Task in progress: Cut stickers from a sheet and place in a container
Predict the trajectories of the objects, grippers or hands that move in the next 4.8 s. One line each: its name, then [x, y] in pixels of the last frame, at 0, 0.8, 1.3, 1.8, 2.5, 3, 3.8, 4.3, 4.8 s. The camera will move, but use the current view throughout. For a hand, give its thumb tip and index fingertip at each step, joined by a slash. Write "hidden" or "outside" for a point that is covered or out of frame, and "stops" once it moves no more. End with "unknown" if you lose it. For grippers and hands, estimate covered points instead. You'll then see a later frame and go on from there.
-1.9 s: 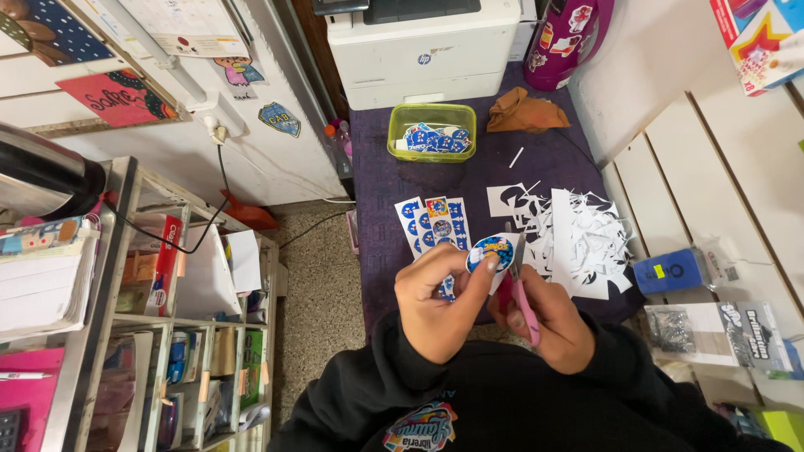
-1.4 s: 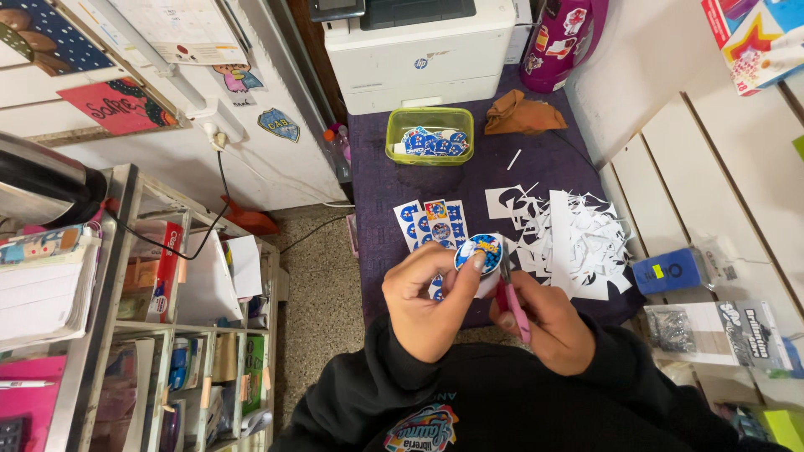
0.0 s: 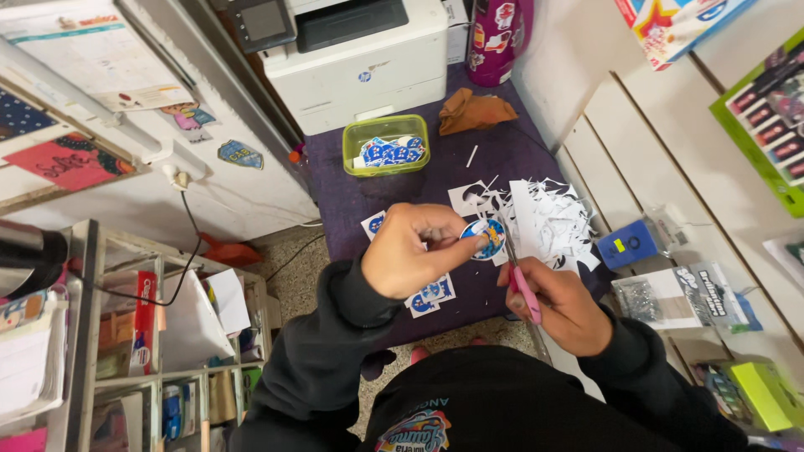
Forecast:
pink-handled scissors: [518, 272] [502, 216] [446, 197] [461, 144] [476, 256] [461, 250] [468, 303] [472, 299] [475, 290]
round blue cartoon sticker: [482, 239] [452, 211] [423, 210] hidden hidden hidden hidden hidden hidden
round light-blue multi-character sticker: hidden [404, 277] [404, 277] [404, 277] [404, 287] [415, 265] [407, 268] [433, 267] [433, 264]
left hand: [477, 242]/[469, 253] [447, 213]/[442, 217] [402, 271]/[400, 267] [404, 295]/[401, 292] [409, 290]/[384, 282] [400, 268]/[380, 258] [415, 277]/[404, 277] [443, 280]/[433, 283] [442, 279]/[429, 279]
right hand: [510, 297]/[502, 292] [486, 223]/[481, 223] [437, 208]/[440, 198] [445, 154]/[455, 159] [459, 264]/[468, 260] [442, 266]/[449, 249] [462, 329]/[438, 302] [461, 327]/[455, 325] [468, 312]/[465, 315]

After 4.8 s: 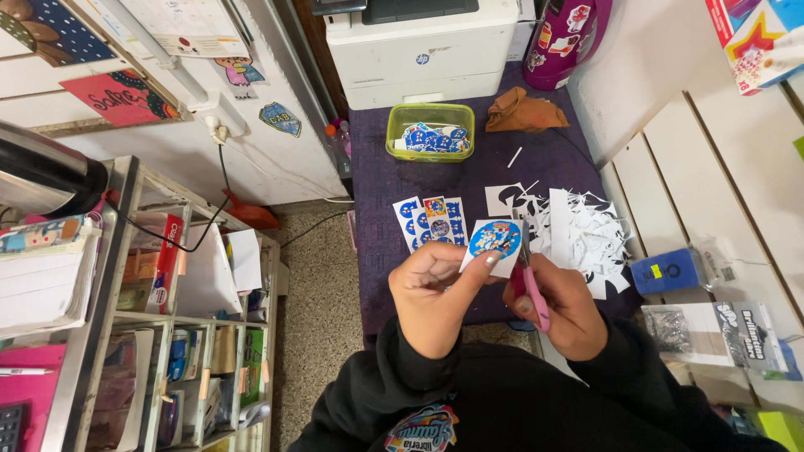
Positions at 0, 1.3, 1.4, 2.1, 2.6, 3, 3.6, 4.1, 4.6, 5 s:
pink-handled scissors: [529, 276] [539, 286] [540, 287] [535, 287] [528, 289] [532, 286] [549, 285] [556, 257] [570, 264] [572, 274]
round light-blue multi-character sticker: [495, 241] [499, 252] [500, 251] [505, 244] [497, 245] [499, 248] [518, 243] [542, 202] [537, 212] [542, 236]
left hand: [499, 258]/[484, 256] [488, 263]/[478, 239] [489, 263]/[479, 238] [515, 253]/[508, 258] [502, 253]/[496, 246] [513, 253]/[506, 256] [523, 252]/[507, 259] [559, 198]/[550, 217] [547, 215]/[550, 198] [549, 239]/[553, 229]
right hand: [518, 297]/[512, 300] [530, 310]/[519, 299] [531, 310]/[521, 300] [520, 307]/[510, 300] [514, 310]/[503, 299] [517, 307]/[508, 296] [534, 307]/[526, 299] [544, 275]/[535, 271] [563, 288]/[549, 280] [561, 300]/[547, 292]

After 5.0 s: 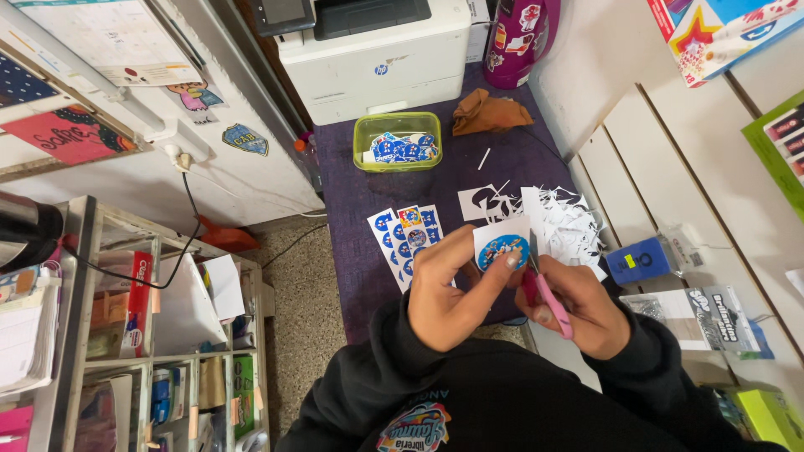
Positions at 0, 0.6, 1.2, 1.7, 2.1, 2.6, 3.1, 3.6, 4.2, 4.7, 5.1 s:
pink-handled scissors: [541, 282] [541, 288] [540, 291] [532, 296] [532, 299] [530, 298] [526, 299] [527, 302] [529, 307] [524, 300] [524, 292]
round light-blue multi-character sticker: [504, 254] [504, 260] [499, 260] [492, 269] [491, 280] [492, 271] [481, 268] [483, 278] [488, 287] [491, 275] [491, 259]
left hand: [511, 255]/[515, 244] [508, 262]/[508, 265] [500, 261]/[497, 269] [493, 270]/[484, 287] [492, 282]/[480, 296] [503, 270]/[496, 284] [484, 267]/[484, 281] [489, 273]/[490, 289] [491, 282]/[490, 292] [494, 268]/[484, 286] [491, 252]/[482, 270]
right hand: [532, 310]/[519, 302] [529, 312]/[527, 310] [529, 316]/[522, 311] [522, 324]/[526, 322] [524, 327]/[521, 316] [518, 324]/[525, 316] [516, 325]/[513, 309] [515, 329]/[524, 323] [519, 334]/[526, 330] [518, 325]/[513, 317] [517, 314]/[509, 307]

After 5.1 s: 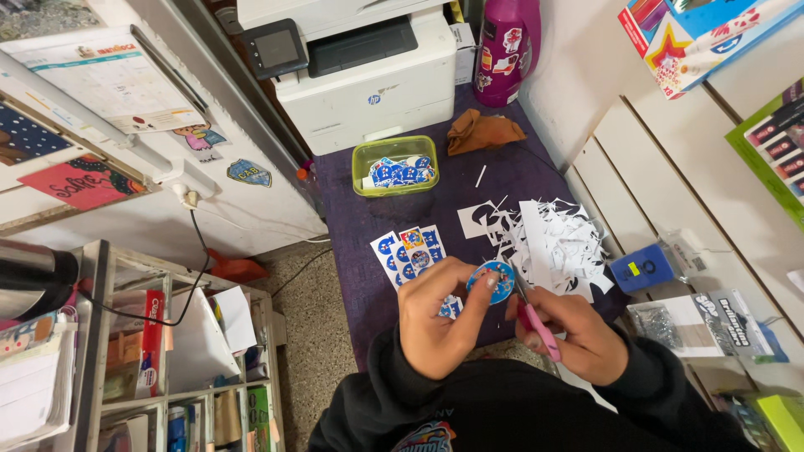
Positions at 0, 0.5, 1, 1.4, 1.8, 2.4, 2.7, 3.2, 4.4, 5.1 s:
pink-handled scissors: [529, 310] [532, 274] [518, 253] [509, 252] [499, 275] [514, 271] [513, 246] [548, 227] [507, 331] [512, 327]
round light-blue multi-character sticker: [491, 282] [481, 243] [404, 178] hidden hidden hidden hidden hidden hidden hidden
round blue Sonic sticker: hidden hidden [445, 298] [445, 298] [445, 298] [456, 267] [479, 260] [466, 275] [452, 337] [453, 332]
left hand: [490, 275]/[483, 293] [484, 236]/[474, 254] [409, 176]/[405, 173] [424, 264]/[408, 254] [457, 308]/[430, 276] [457, 255]/[436, 245] [476, 248]/[456, 232] [486, 278]/[481, 271] [468, 318]/[471, 314] [468, 320]/[473, 321]
right hand: [524, 333]/[515, 326] [529, 297]/[524, 297] [517, 245]/[509, 262] [502, 252]/[495, 266] [491, 276]/[486, 288] [503, 273]/[500, 276] [490, 259]/[500, 246] [514, 248]/[519, 228] [503, 361]/[492, 355] [509, 360]/[492, 338]

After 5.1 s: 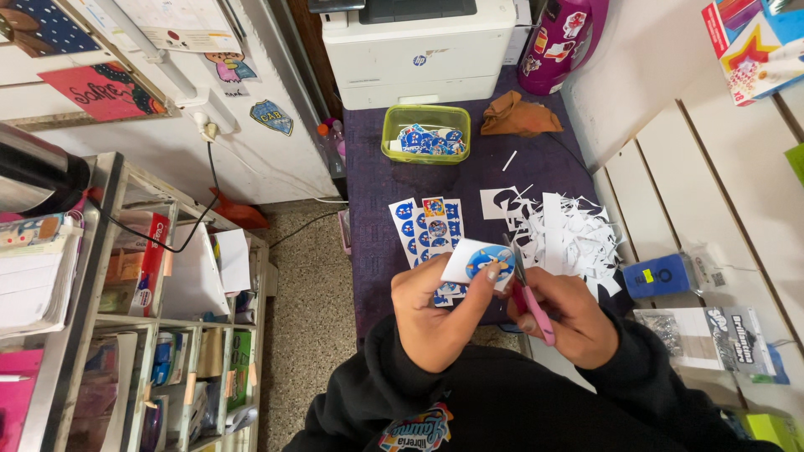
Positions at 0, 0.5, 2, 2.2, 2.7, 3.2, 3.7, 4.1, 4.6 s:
pink-handled scissors: [526, 290] [531, 293] [547, 279] [545, 286] [547, 288] [544, 289] stops
round blue Sonic sticker: [489, 264] [496, 262] [505, 249] [511, 256] [514, 261] stops
left hand: [493, 267]/[497, 270] [494, 264]/[498, 271] [494, 250]/[503, 257] [498, 258]/[504, 263] [502, 262]/[508, 270] [501, 265]/[510, 268] [517, 262]/[523, 262] [512, 259]/[516, 265] [512, 265]/[512, 272]
right hand: [518, 319]/[503, 298] [523, 319]/[510, 307] [542, 305]/[527, 299] [541, 314]/[525, 307] [544, 315]/[522, 307] [540, 317]/[519, 306] [536, 319]/[522, 310] [530, 312]/[517, 305] [532, 315]/[516, 301]

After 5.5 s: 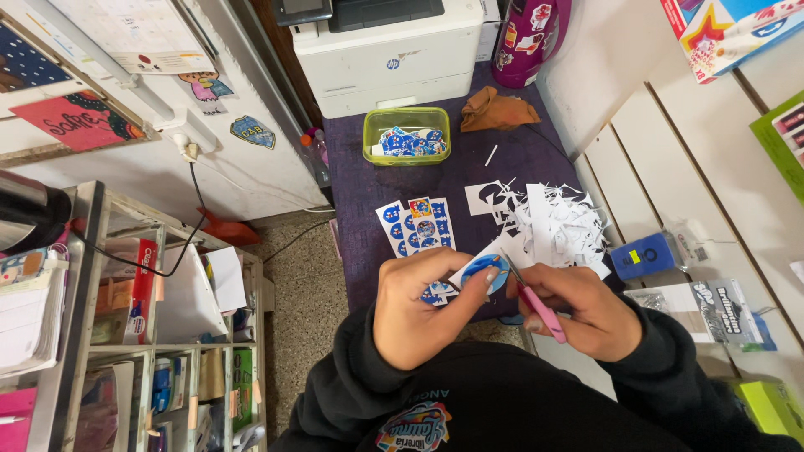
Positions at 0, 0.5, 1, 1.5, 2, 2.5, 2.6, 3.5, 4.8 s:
round blue Sonic sticker: [485, 272] [480, 278] [482, 253] [481, 257] [487, 261] [486, 267] [483, 269] [486, 268] [492, 277]
left hand: [490, 270]/[488, 279] [484, 274]/[486, 281] [493, 247]/[499, 256] [491, 254]/[488, 269] [489, 256]/[489, 270] [486, 263]/[483, 280] [487, 262]/[483, 281] [490, 263]/[487, 275] [494, 266]/[489, 279]
right hand: [523, 319]/[506, 302] [517, 321]/[506, 307] [512, 302]/[499, 296] [514, 302]/[509, 300] [518, 307]/[511, 304] [517, 310]/[508, 302] [513, 311]/[505, 306] [519, 313]/[504, 305] [522, 321]/[513, 312]

